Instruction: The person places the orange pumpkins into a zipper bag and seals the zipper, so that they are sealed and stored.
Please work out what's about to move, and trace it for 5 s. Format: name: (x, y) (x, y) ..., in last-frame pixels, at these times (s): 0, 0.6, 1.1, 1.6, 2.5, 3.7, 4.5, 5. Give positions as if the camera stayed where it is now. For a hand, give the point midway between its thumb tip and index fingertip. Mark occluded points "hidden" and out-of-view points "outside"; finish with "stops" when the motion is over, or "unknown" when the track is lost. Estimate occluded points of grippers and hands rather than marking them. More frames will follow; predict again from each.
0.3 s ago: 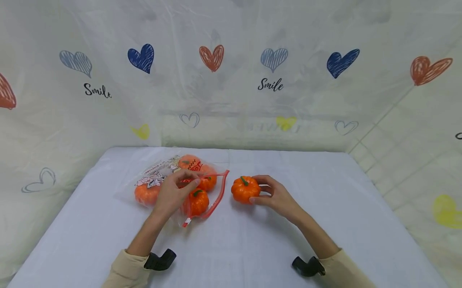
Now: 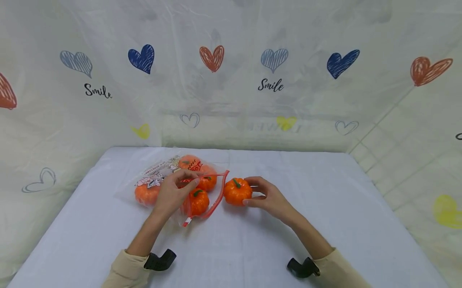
clear printed zipper bag of pumpkins: (179, 186) (179, 185) (181, 185) (180, 183) (180, 181) (182, 179) (185, 178) (193, 175)
small orange pumpkin: (238, 192) (222, 194) (213, 190) (209, 187) (208, 182) (208, 181) (210, 181) (217, 177)
right hand: (249, 191) (234, 193) (227, 190) (222, 190) (225, 184) (226, 181) (225, 182) (234, 179)

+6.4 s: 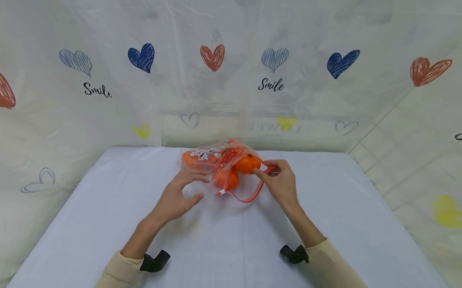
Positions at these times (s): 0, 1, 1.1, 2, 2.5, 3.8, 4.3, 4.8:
clear printed zipper bag of pumpkins: (224, 166) (228, 166) (229, 165) (232, 163) (233, 163) (233, 165) (234, 165) (236, 168)
small orange pumpkin: (248, 164) (250, 163) (250, 163) (252, 165) (253, 167) (254, 169) (256, 169) (260, 180)
left hand: (212, 189) (224, 190) (224, 190) (208, 168) (207, 166) (208, 173) (212, 175) (221, 176)
right hand: (265, 168) (269, 169) (269, 169) (282, 168) (285, 171) (287, 172) (289, 167) (267, 170)

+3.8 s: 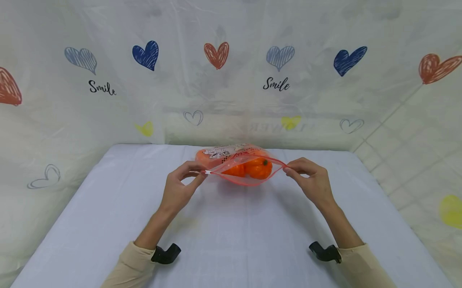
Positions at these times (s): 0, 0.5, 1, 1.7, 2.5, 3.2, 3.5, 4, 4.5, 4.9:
small orange pumpkin: (258, 167) (260, 168) (264, 179) (264, 178) (264, 180) (264, 181) (263, 181) hidden hidden hidden
left hand: (212, 171) (216, 173) (225, 174) (226, 176) (226, 179) (224, 177) (223, 177) (218, 173) (214, 171) (212, 169)
right hand: (291, 171) (293, 166) (271, 168) (235, 179) (232, 181) (230, 181) (230, 180) (236, 181) (243, 183) (245, 183)

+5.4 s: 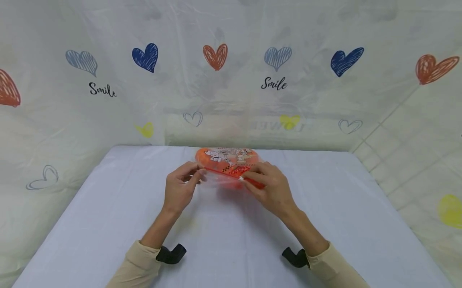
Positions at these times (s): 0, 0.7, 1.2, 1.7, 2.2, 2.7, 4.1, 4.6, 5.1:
left hand: (212, 170) (214, 170) (229, 175) (237, 175) (236, 174) (236, 173) (237, 176) (237, 178) (241, 181)
right hand: (249, 182) (253, 177) (250, 178) (252, 179) (263, 179) (271, 176) (253, 183) (249, 183) (249, 184)

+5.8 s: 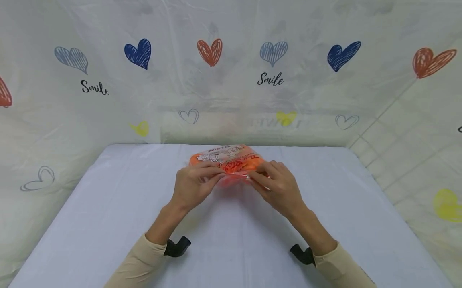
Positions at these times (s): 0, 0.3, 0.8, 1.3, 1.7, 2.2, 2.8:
left hand: (230, 175) (229, 174) (227, 173) (224, 172) (220, 171) (219, 178) (219, 185)
right hand: (255, 179) (258, 177) (265, 175) (270, 175) (278, 175) (286, 177) (286, 181)

